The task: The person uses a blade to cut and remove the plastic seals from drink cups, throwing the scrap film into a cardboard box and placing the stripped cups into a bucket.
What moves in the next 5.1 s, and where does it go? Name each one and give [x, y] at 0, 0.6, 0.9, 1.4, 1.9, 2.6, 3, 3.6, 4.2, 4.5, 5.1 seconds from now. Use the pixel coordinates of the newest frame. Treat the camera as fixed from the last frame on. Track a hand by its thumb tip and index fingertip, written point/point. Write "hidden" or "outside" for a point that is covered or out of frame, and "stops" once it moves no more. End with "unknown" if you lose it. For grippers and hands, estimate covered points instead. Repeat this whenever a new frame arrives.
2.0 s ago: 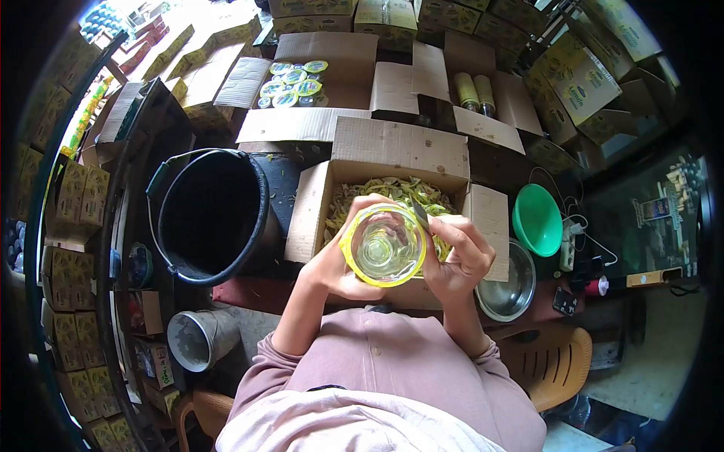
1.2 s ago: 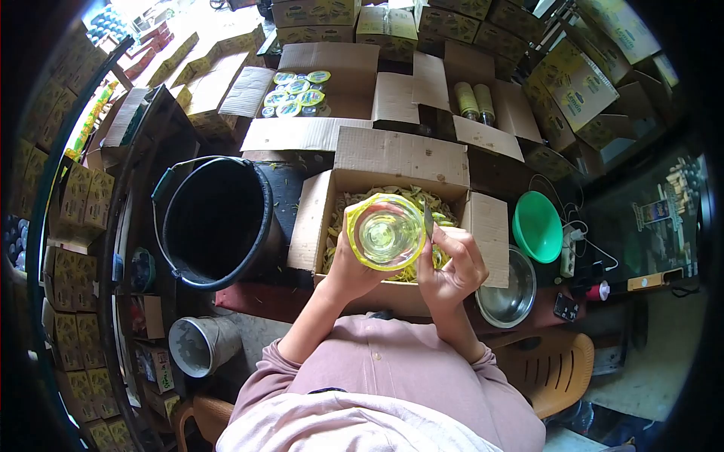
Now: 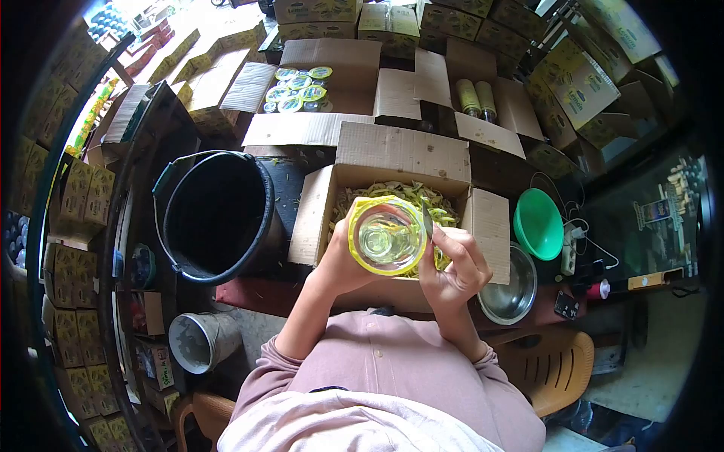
clear plastic cup with yellow rim: [387, 236] [386, 248] [386, 239] [377, 225] [387, 235] [381, 224] [387, 229] [383, 225] [382, 221] [387, 222] [394, 232]
left hand: [404, 262]/[392, 212] [396, 287]/[400, 227] [408, 267]/[388, 205] [405, 248]/[375, 195] [404, 263]/[394, 210] [407, 250]/[384, 196] [409, 256]/[393, 203] [407, 257]/[390, 200] [408, 250]/[378, 189] [407, 259]/[373, 192] [410, 269]/[378, 200]

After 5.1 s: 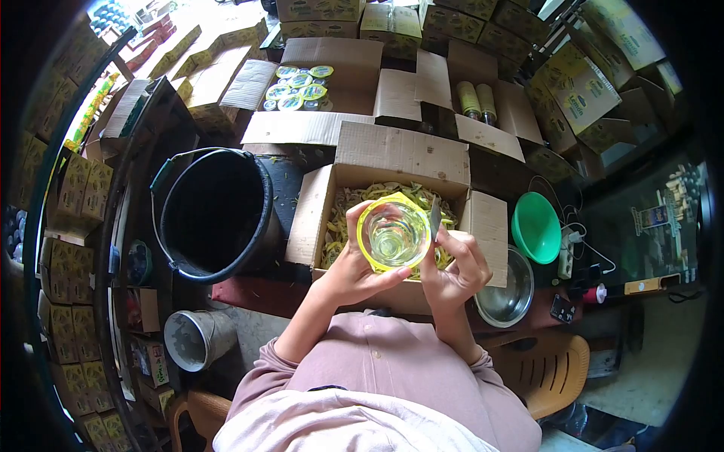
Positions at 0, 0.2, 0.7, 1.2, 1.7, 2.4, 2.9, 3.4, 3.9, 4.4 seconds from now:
clear plastic cup with yellow rim: [394, 234] [396, 234] [393, 236] [390, 234] [391, 239] [392, 241] [393, 248] [399, 235] [400, 235] [405, 255]
flat metal blade: [436, 217] [434, 212] [430, 220] [433, 224] [429, 225] [432, 235] [430, 228] [441, 228] [439, 228] [434, 224]
left hand: [409, 271]/[379, 201] [403, 270]/[388, 200] [411, 278]/[394, 204] [404, 259]/[392, 206] [402, 263]/[394, 210] [405, 269]/[389, 208] [402, 280]/[396, 216] [404, 268]/[375, 201] [411, 260]/[385, 203] [409, 281]/[398, 215]
right hand: [428, 240]/[436, 225] [429, 235]/[438, 221] [428, 240]/[433, 230] [429, 243]/[438, 231] [426, 246]/[432, 234] [428, 250]/[435, 242] [429, 245]/[434, 233] [433, 249]/[442, 237] stops

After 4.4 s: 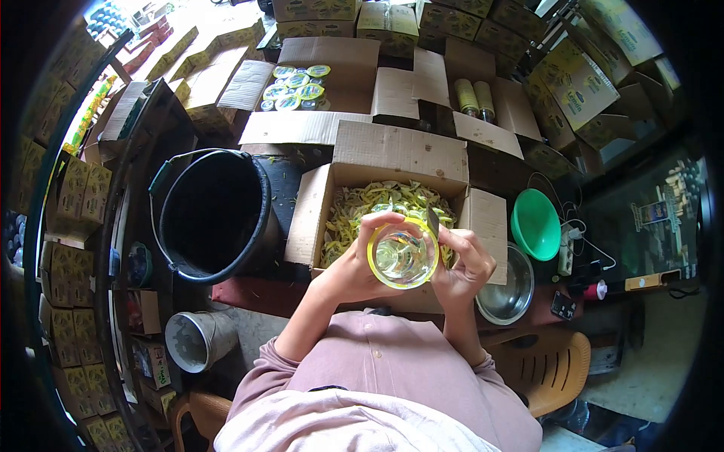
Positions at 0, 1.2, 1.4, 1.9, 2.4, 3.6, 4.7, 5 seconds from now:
clear plastic cup with yellow rim: [403, 253] [399, 241] [397, 233] [394, 232] [392, 236] [394, 239] [397, 243] [398, 253]
left hand: [407, 279]/[395, 214] [412, 271]/[391, 203] [411, 266]/[391, 192] [412, 271]/[386, 192] [413, 275]/[387, 195] [411, 279]/[390, 201] [405, 286]/[395, 205] [402, 295]/[403, 215]

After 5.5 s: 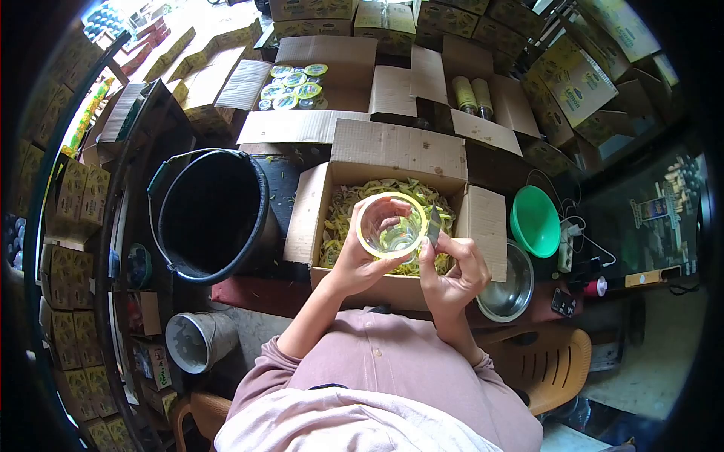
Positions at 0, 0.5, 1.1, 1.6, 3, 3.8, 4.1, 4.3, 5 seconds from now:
clear plastic cup with yellow rim: [391, 226] [394, 230] [397, 240] [363, 232] [227, 203] [225, 234] [202, 218] [218, 201] [429, 112]
flat metal blade: [433, 226] [433, 223] [437, 205] [429, 245] [480, 270] [471, 271] [471, 271] [471, 271] hidden
left hand: [412, 257]/[388, 197] [411, 262]/[387, 199] [404, 274]/[393, 206] [365, 247]/[366, 198] [206, 217]/[217, 196] [171, 285]/[217, 253] [130, 292]/[139, 264] [147, 276]/[152, 259] [202, 219]/[192, 215]
right hand: [427, 245]/[436, 235] [428, 244]/[435, 229] [435, 230]/[446, 208] [434, 256]/[449, 213] [459, 263]/[480, 242] [231, 242]/[221, 218] [224, 253]/[209, 231] [235, 218]/[231, 191] [432, 109]/[439, 98]

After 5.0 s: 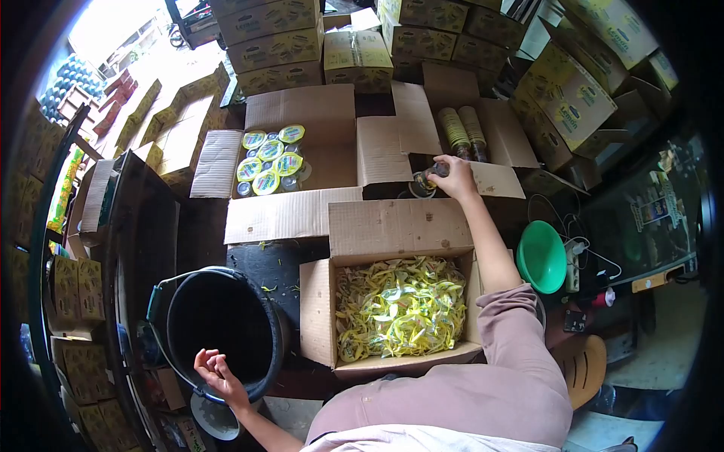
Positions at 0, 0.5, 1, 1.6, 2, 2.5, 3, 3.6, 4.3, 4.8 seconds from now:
flat metal blade: [488, 353] [488, 353] [488, 353] [488, 353] [488, 353] [488, 353] [488, 353] [488, 353] [488, 353] [491, 330]
drink cup with yellow lemon seal: [287, 164] [287, 164] [287, 164] [287, 164] [287, 164] [291, 163] [291, 162] [322, 153] [227, 355] [212, 359]
left hand: [218, 358]/[205, 350] [224, 351]/[215, 345] [248, 343]/[236, 335] [253, 348]/[237, 338] [256, 347]/[239, 338] [255, 348]/[239, 338] [255, 347]/[239, 338] [253, 346]/[236, 336] [253, 354]/[228, 341] [217, 360]/[198, 344]
right hand: [432, 175]/[437, 160] [422, 191]/[418, 176] [429, 191]/[435, 166] [276, 181]/[304, 157] [279, 178]/[293, 154] [284, 179]/[300, 161] [284, 179]/[291, 148] [317, 163]/[325, 135] [302, 407]/[304, 377] [492, 341]/[504, 338]

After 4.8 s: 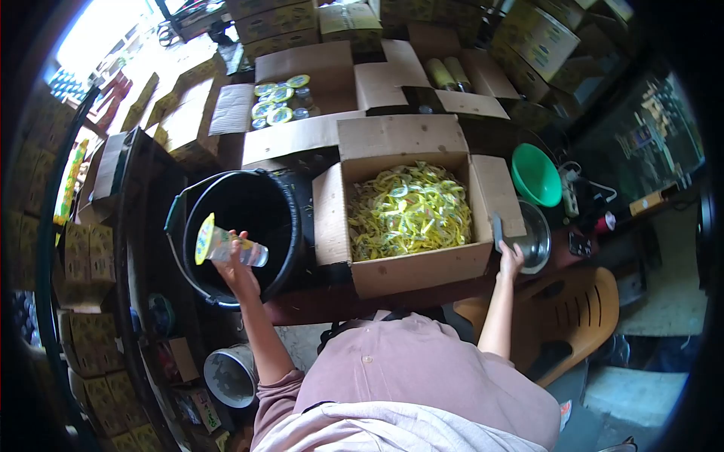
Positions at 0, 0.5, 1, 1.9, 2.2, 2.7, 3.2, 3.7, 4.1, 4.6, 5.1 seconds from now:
flat metal blade: [498, 232] [403, 171] [200, 253] [216, 255] [220, 242] [184, 251] [189, 257] [196, 254] [200, 255] [212, 257] [299, 248]
drink cup with yellow lemon seal: [230, 246] [238, 241] [239, 245] [244, 248] [240, 245] [234, 242] [232, 241] [236, 241] [236, 240] [242, 237] [247, 250]
left hand: [235, 242]/[216, 235] [261, 243]/[244, 232] [263, 246]/[237, 232] [268, 252]/[244, 232] [264, 246]/[235, 230] [259, 242]/[220, 233] [257, 240]/[221, 231] [259, 241]/[222, 231] [260, 241]/[224, 229] [263, 239]/[229, 227] [267, 247]/[239, 227]
right hand: [501, 240]/[513, 242] [416, 196]/[415, 179] [270, 227]/[243, 223] [284, 225]/[252, 237] [292, 200]/[265, 212] [259, 236]/[237, 224] [257, 248]/[239, 237] [260, 250]/[245, 238] [265, 248]/[247, 240] [274, 244]/[255, 240] [352, 246]/[335, 230]

